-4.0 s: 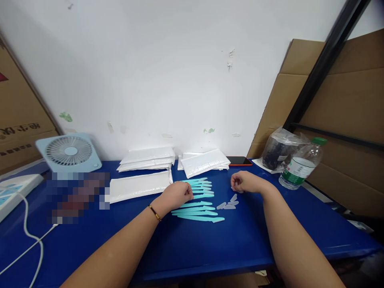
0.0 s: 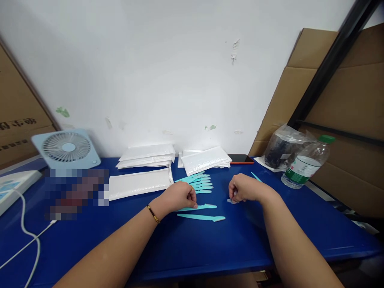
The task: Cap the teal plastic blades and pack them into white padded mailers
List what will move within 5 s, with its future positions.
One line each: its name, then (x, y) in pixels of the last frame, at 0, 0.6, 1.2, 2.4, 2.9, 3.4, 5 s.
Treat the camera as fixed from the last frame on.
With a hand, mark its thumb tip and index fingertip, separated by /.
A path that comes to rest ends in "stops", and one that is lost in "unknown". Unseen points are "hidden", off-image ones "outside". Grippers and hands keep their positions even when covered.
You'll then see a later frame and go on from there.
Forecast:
bunch of teal plastic blades: (197, 183) (197, 183) (197, 183) (197, 183) (204, 188) (206, 198) outside
teal plastic blade: (196, 207) (196, 199) hidden hidden hidden hidden hidden
teal plastic blade: (202, 217) (202, 217) (203, 214) (198, 200) hidden hidden hidden
left hand: (197, 208)/(194, 206) (199, 199)/(195, 199) (205, 215)/(201, 210) (203, 200)/(198, 193) (201, 198)/(199, 183) (199, 198)/(199, 193) (197, 207)/(202, 195)
right hand: (237, 201)/(233, 201) (212, 199)/(212, 199) (230, 194)/(228, 191) (215, 204)/(213, 203) (212, 200)/(203, 174) (210, 198)/(205, 192) (206, 249)/(218, 242)

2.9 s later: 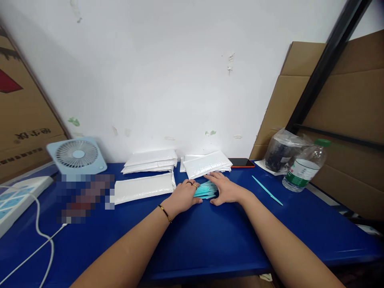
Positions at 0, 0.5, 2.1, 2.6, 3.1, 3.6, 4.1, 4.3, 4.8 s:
white padded mailer: (144, 187) (144, 187) (144, 187) (152, 201) (162, 204) (164, 206) (171, 237) (166, 244) (166, 241)
bunch of teal plastic blades: (205, 190) (206, 197) (211, 232) (225, 208) (193, 203) (196, 206) (208, 221) (219, 216) (225, 216)
left hand: (203, 201)/(201, 187) (201, 201)/(201, 196) (199, 209)/(203, 198) (188, 218)/(194, 203) (180, 228)/(187, 186) (187, 224)/(192, 195) (200, 236)/(199, 221) (199, 241)/(197, 222) (200, 242)/(199, 219)
right hand: (214, 204)/(204, 178) (211, 202)/(206, 195) (207, 249)/(219, 243) (226, 226)/(229, 217) (203, 218)/(195, 203) (205, 224)/(203, 215) (217, 238)/(218, 230) (224, 237)/(219, 227) (241, 231)/(235, 230)

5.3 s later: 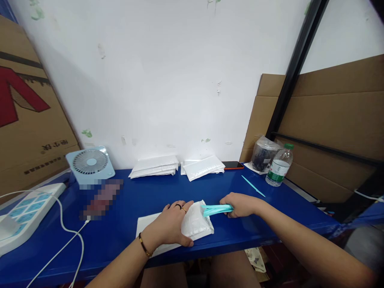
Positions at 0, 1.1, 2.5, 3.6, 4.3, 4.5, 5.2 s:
white padded mailer: (177, 226) (170, 220) (173, 222) (185, 218) (188, 216) (187, 217) (185, 208)
bunch of teal plastic blades: (218, 210) (214, 209) (206, 213) hidden hidden hidden hidden
left hand: (190, 248)/(195, 202) (183, 227)/(192, 199) (164, 218)/(159, 193) (156, 203)/(157, 195) (162, 203)/(161, 194) (158, 205)/(157, 195) (204, 255)/(209, 232)
right hand: (231, 217)/(228, 215) (228, 215)/(223, 216) (225, 189)/(215, 186) (217, 200)/(215, 197) (220, 209)/(215, 205) (229, 204)/(220, 198) (207, 224)/(207, 223)

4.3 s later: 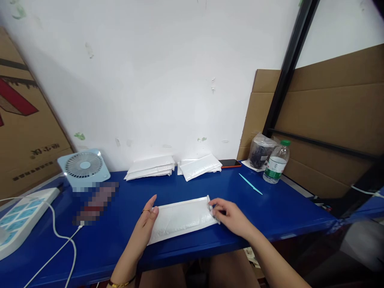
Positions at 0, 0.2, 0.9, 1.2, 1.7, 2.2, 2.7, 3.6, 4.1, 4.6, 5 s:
white padded mailer: (182, 218) (182, 219) (179, 210) (178, 210) (151, 164) (148, 156) stops
white padded mailer: (200, 166) (200, 166) (200, 166) (200, 166) (200, 166) (200, 166) (194, 157) (179, 175) (177, 157) (157, 158) (154, 163)
bunch of teal plastic blades: hidden hidden hidden hidden hidden hidden hidden hidden (202, 186) (199, 179) (195, 189)
left hand: (155, 206)/(156, 196) (152, 208)/(151, 197) (199, 257)/(204, 233) (197, 236)/(200, 237) (157, 193)/(159, 190) (147, 165)/(146, 165) (179, 165)/(191, 175) (169, 162)/(171, 161) (187, 156)/(179, 152) (165, 156)/(154, 151) (152, 157)/(152, 154)
right hand: (215, 210)/(210, 205) (224, 204)/(215, 198) (202, 225)/(202, 224) (202, 242)/(198, 230) (177, 154)/(181, 160) (189, 148)/(190, 148) (208, 149)/(208, 149) (209, 172)/(200, 172) (200, 174)/(196, 178) (205, 171)/(209, 181) (201, 177)/(204, 185)

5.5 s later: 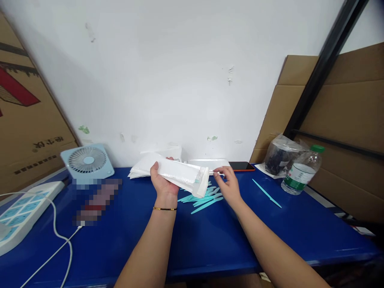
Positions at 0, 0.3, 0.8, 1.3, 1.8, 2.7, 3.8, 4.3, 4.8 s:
white padded mailer: (173, 173) (173, 170) (167, 160) (152, 196) (146, 202) stops
bunch of teal plastic blades: (203, 199) (203, 199) (203, 196) (207, 201) (211, 208) stops
left hand: (159, 162)/(166, 159) (172, 164)/(177, 159) (173, 170)/(167, 155) (169, 201)/(169, 184) (194, 199)/(191, 194) (200, 191)/(200, 187) (197, 196)/(194, 196) (197, 205)/(194, 202) (200, 194)/(198, 194)
right hand: (215, 174)/(212, 173) (201, 190)/(200, 184) (219, 204)/(215, 193) (216, 213)/(205, 198) (215, 204)/(215, 201) (218, 193)/(218, 192) (219, 198)/(222, 196) (208, 203)/(210, 200) (219, 191)/(221, 192)

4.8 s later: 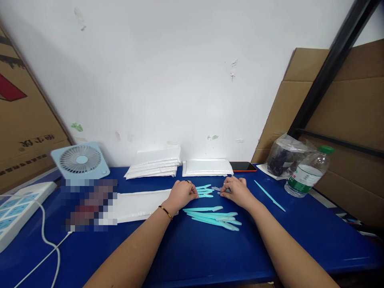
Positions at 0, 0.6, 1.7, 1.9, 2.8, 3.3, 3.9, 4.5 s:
teal plastic blade: hidden hidden hidden hidden (214, 215) (214, 215) (214, 215) (207, 202)
left hand: (199, 197)/(197, 196) (199, 201)/(196, 201) (201, 200)/(201, 199) (198, 201)/(196, 202) (205, 199)/(202, 202) (199, 198)/(197, 195) (199, 201)/(196, 200) (200, 203)/(196, 203)
right hand: (219, 194)/(222, 195) (219, 199)/(222, 198) (217, 206)/(218, 205) (221, 200)/(221, 200) (221, 205)/(224, 202) (227, 199)/(230, 195) (226, 202)/(229, 200) (227, 208)/(230, 204)

